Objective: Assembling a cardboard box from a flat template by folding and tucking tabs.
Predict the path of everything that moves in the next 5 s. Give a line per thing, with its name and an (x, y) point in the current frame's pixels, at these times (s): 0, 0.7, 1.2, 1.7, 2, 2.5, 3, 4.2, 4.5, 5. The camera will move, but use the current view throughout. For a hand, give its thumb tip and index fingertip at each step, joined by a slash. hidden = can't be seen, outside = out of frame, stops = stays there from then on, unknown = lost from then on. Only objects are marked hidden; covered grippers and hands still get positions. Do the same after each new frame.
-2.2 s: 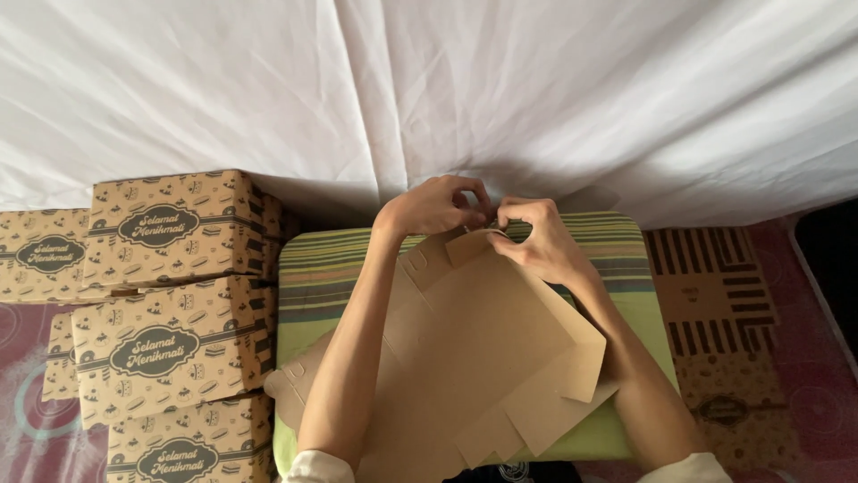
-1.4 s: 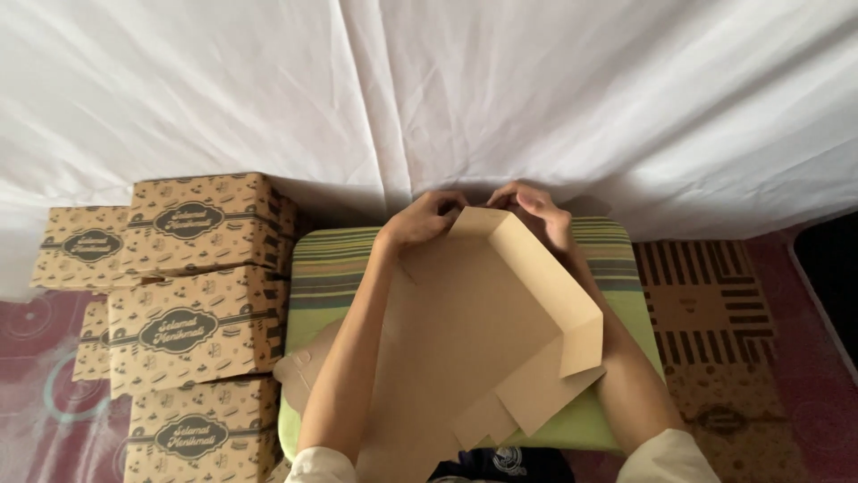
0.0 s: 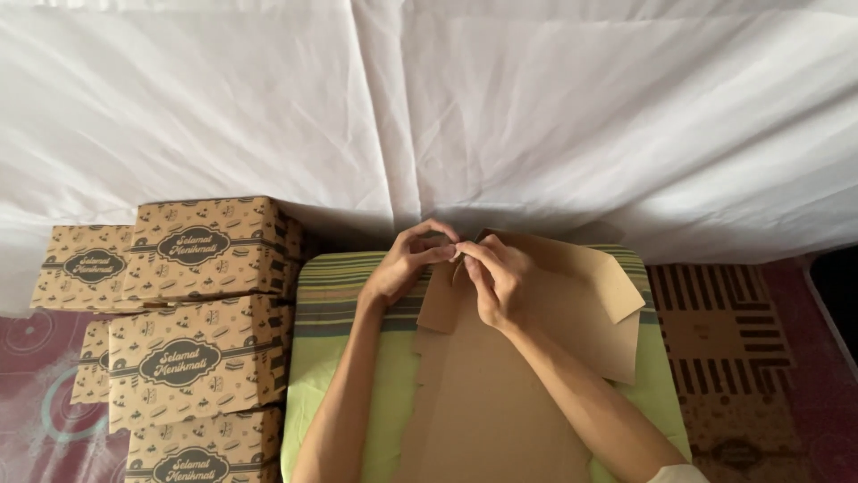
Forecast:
brown cardboard box template: (509, 362) (506, 360) (507, 358) (507, 358) (505, 354) (506, 361) (506, 368) (504, 379) stops
left hand: (453, 253)/(455, 241) (461, 258)/(463, 244) (459, 263)/(459, 249) (459, 261)/(459, 250) (454, 261)/(455, 251) (456, 253)/(455, 237) (452, 259)/(454, 248) (455, 262)/(453, 258) stops
right hand: (468, 256)/(454, 249) (458, 265)/(468, 251) (439, 271)/(461, 257) (461, 259)/(464, 247) (455, 258)/(461, 236) (456, 260)/(450, 256) (451, 261)/(450, 264) (455, 267)/(459, 248) stops

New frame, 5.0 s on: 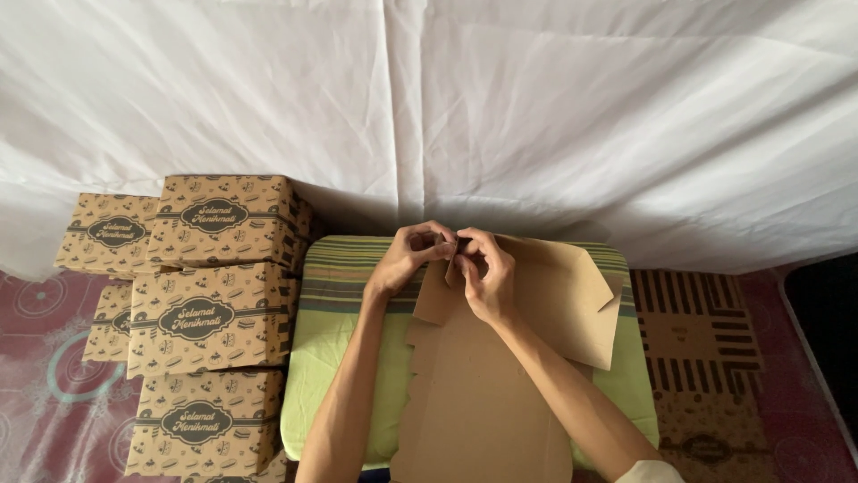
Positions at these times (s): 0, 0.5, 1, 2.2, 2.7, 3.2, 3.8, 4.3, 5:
right hand: (458, 253)/(458, 237) (457, 254)/(456, 239) (459, 253)/(450, 250) (455, 254)/(454, 253) (454, 250)/(453, 242) (452, 254)/(450, 242) (444, 263)/(446, 244) (445, 271)/(448, 263) (452, 274)/(455, 286)

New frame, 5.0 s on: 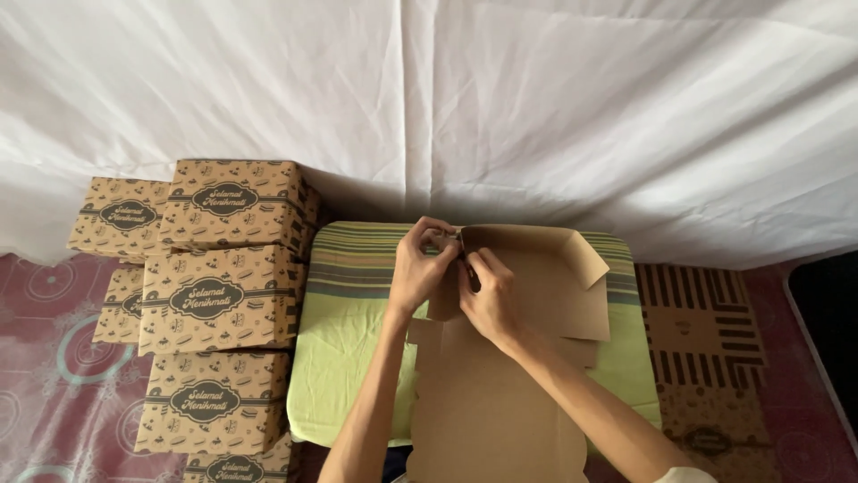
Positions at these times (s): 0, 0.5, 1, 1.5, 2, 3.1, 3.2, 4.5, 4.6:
right hand: (461, 262)/(464, 274) (448, 272)/(451, 277) (449, 272)/(451, 271) (447, 272)/(449, 275) (451, 276)/(452, 272) (452, 269)/(449, 268) (451, 270)/(448, 266) (469, 261)/(465, 245) (469, 261)/(465, 246)

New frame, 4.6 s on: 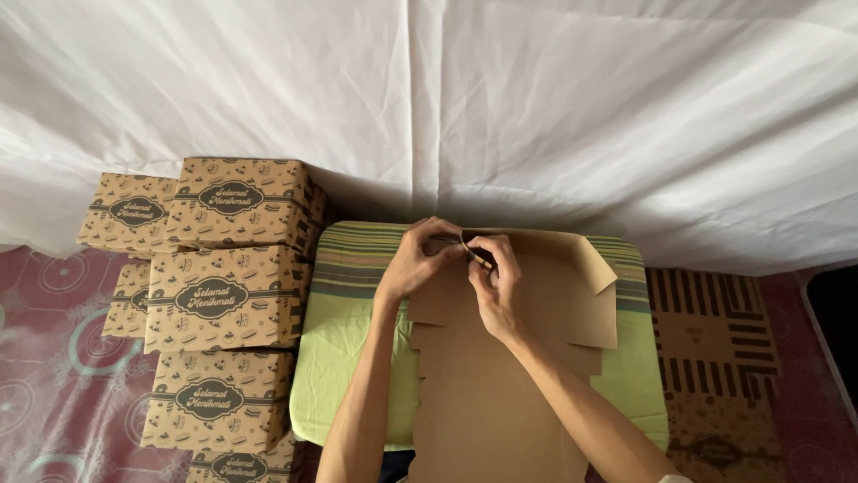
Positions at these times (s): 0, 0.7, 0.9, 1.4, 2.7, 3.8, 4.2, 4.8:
left hand: (465, 251)/(465, 240) (456, 250)/(450, 229) (417, 243)/(427, 237) (445, 249)/(447, 243) (459, 247)/(459, 240) (455, 249)/(454, 241) stops
right hand: (471, 262)/(467, 246) (457, 260)/(458, 246) (453, 262)/(453, 249) (454, 266)/(455, 248) (459, 261)/(462, 236) (455, 263)/(454, 240) (460, 239)/(461, 236) (457, 242)/(460, 235)

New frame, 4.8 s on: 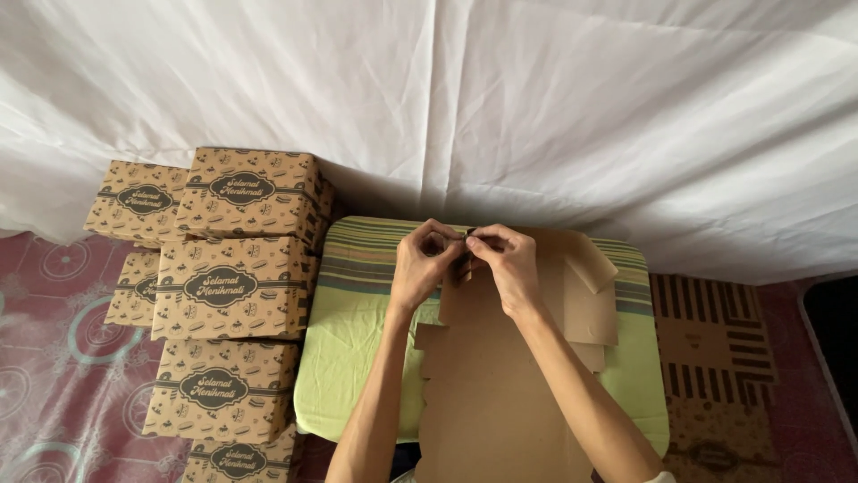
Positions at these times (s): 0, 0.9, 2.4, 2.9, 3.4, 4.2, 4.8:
left hand: (460, 248)/(459, 240) (457, 250)/(454, 242) (458, 247)/(456, 239) (457, 249)/(456, 242) (448, 252)/(446, 243) stops
right hand: (467, 242)/(470, 235) (461, 250)/(460, 242) (464, 250)/(459, 238) (463, 248)/(461, 235) (445, 268)/(447, 244) (438, 266)/(445, 252) (454, 264)/(448, 259)

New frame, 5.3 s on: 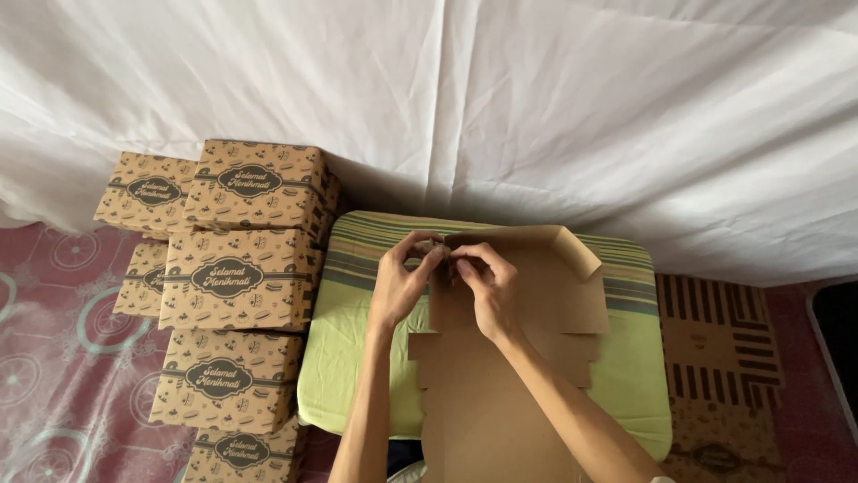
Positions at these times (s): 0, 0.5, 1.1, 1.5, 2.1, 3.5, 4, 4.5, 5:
left hand: (440, 251)/(443, 241) (438, 268)/(448, 229) (435, 267)/(445, 245) (443, 254)/(442, 252) (572, 251)/(561, 221) (556, 262)/(566, 238) (563, 264)/(568, 243) (565, 265)/(576, 243) (556, 265)/(577, 255)
right hand: (459, 262)/(450, 256) (447, 258)/(441, 246) (444, 250)/(461, 235) (492, 258)/(491, 250) (598, 261)/(612, 239) (562, 256)/(579, 246) (569, 256)/(580, 248) stops

